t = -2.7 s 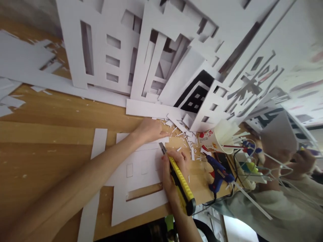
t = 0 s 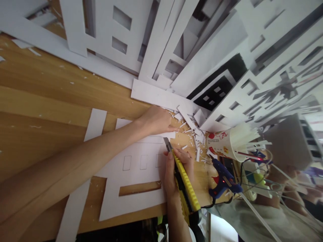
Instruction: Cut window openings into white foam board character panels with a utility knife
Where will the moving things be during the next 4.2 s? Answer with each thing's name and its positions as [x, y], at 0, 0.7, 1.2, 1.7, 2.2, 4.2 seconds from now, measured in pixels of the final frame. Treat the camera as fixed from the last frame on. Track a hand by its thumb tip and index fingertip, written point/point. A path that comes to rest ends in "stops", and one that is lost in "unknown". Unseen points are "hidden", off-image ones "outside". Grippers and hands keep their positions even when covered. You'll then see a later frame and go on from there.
yellow and black utility knife: hidden [184, 183] [183, 177] [183, 177] [182, 176] hidden

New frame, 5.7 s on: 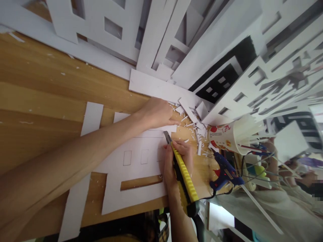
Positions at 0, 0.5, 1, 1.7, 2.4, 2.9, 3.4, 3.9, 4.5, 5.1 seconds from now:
yellow and black utility knife: hidden [183, 172] [198, 165] [185, 175] [204, 138] [180, 179] [187, 175] [194, 171] [204, 220] outside
white foam board character panel with pencilled windows: [135, 159] [136, 158] [137, 158] [137, 158] [136, 156] [137, 157] [138, 157] [138, 157] [135, 184] hidden
left hand: [179, 123]/[163, 117] [177, 123]/[163, 116] [178, 124]/[165, 116] [178, 124]/[166, 116] [177, 123]/[166, 117] [178, 124]/[166, 116] [178, 124]/[166, 117] [177, 124]/[166, 116] [177, 144]/[167, 137] unknown

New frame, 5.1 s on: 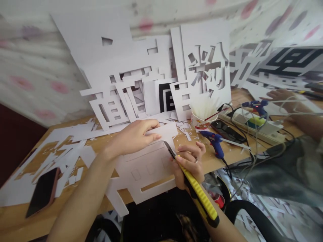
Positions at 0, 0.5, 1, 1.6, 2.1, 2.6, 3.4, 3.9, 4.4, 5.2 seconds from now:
yellow and black utility knife: [193, 185] [203, 203] [196, 204] [193, 194] [173, 164] [177, 165] [187, 149] [163, 138] [156, 132] [155, 133]
white foam board character panel with pencilled windows: [141, 171] [143, 184] [139, 183] [134, 177] [135, 152] [132, 152] [136, 157] [150, 165] stops
left hand: [160, 134]/[156, 136] [164, 141]/[156, 141] [158, 138]/[150, 140] [158, 138]/[153, 139] [152, 127]/[150, 130] [145, 133]/[152, 130] [152, 125]/[151, 127] [156, 128]/[153, 138] [155, 132]/[155, 138] [154, 131]/[152, 136]
right hand: [177, 159]/[175, 161] [181, 168]/[179, 173] [175, 166]/[172, 175] [173, 161]/[169, 166] [161, 145]/[161, 145] [162, 144]/[160, 146] [162, 139]/[161, 139] [151, 136]/[155, 141] [146, 128]/[150, 131] [147, 126]/[154, 134]

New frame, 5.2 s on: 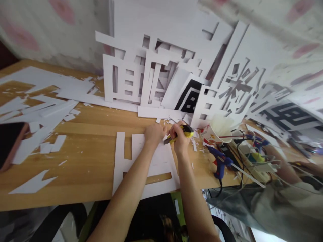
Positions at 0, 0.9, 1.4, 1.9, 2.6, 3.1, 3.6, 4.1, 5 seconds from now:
yellow and black utility knife: [179, 134] [180, 131] [181, 137] [182, 142] [178, 130] [181, 136] [181, 130] [251, 181] [268, 210]
white foam board character panel with pencilled windows: [148, 161] [147, 159] [146, 160] [149, 161] [148, 160] [147, 162] [147, 161] [148, 162] [155, 161]
left hand: [165, 126]/[158, 130] [162, 125]/[158, 129] [161, 125]/[158, 129] [161, 125]/[159, 129] [161, 125]/[159, 129] [161, 125]/[158, 129] [163, 125]/[158, 130] [162, 125]/[158, 131] [157, 136]/[156, 133]
right hand: [173, 123]/[176, 134] [169, 128]/[175, 138] [169, 130]/[176, 139] [167, 130]/[176, 137] [165, 128]/[174, 135] [167, 128]/[176, 137] [169, 123]/[175, 133] [234, 151]/[229, 171] [245, 178]/[241, 199]

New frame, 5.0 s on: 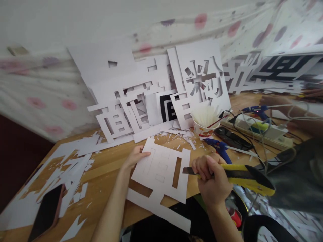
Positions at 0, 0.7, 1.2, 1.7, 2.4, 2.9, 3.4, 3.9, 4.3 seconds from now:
yellow and black utility knife: [231, 175] [234, 184] [246, 193] [242, 187] [229, 181] [223, 177] [212, 181] [216, 172] [207, 170]
white foam board character panel with pencilled windows: [158, 175] [163, 173] [161, 171] [161, 171] [162, 174] [162, 174] [162, 175] [162, 173] [165, 173]
left hand: [150, 153]/[150, 151] [149, 157]/[145, 143] [152, 150]/[147, 140] [155, 139]/[154, 143] [153, 145]/[155, 146] [146, 149]/[143, 157] [153, 148]/[152, 151] [145, 143]/[143, 149] [145, 148]/[143, 156]
right hand: [204, 155]/[212, 175] [204, 164]/[213, 183] [218, 171]/[224, 191] [223, 169]/[224, 185] [217, 167]/[208, 180] [231, 167]/[204, 165] [214, 173]/[195, 174] [202, 162]/[196, 158] [195, 161]/[190, 155]

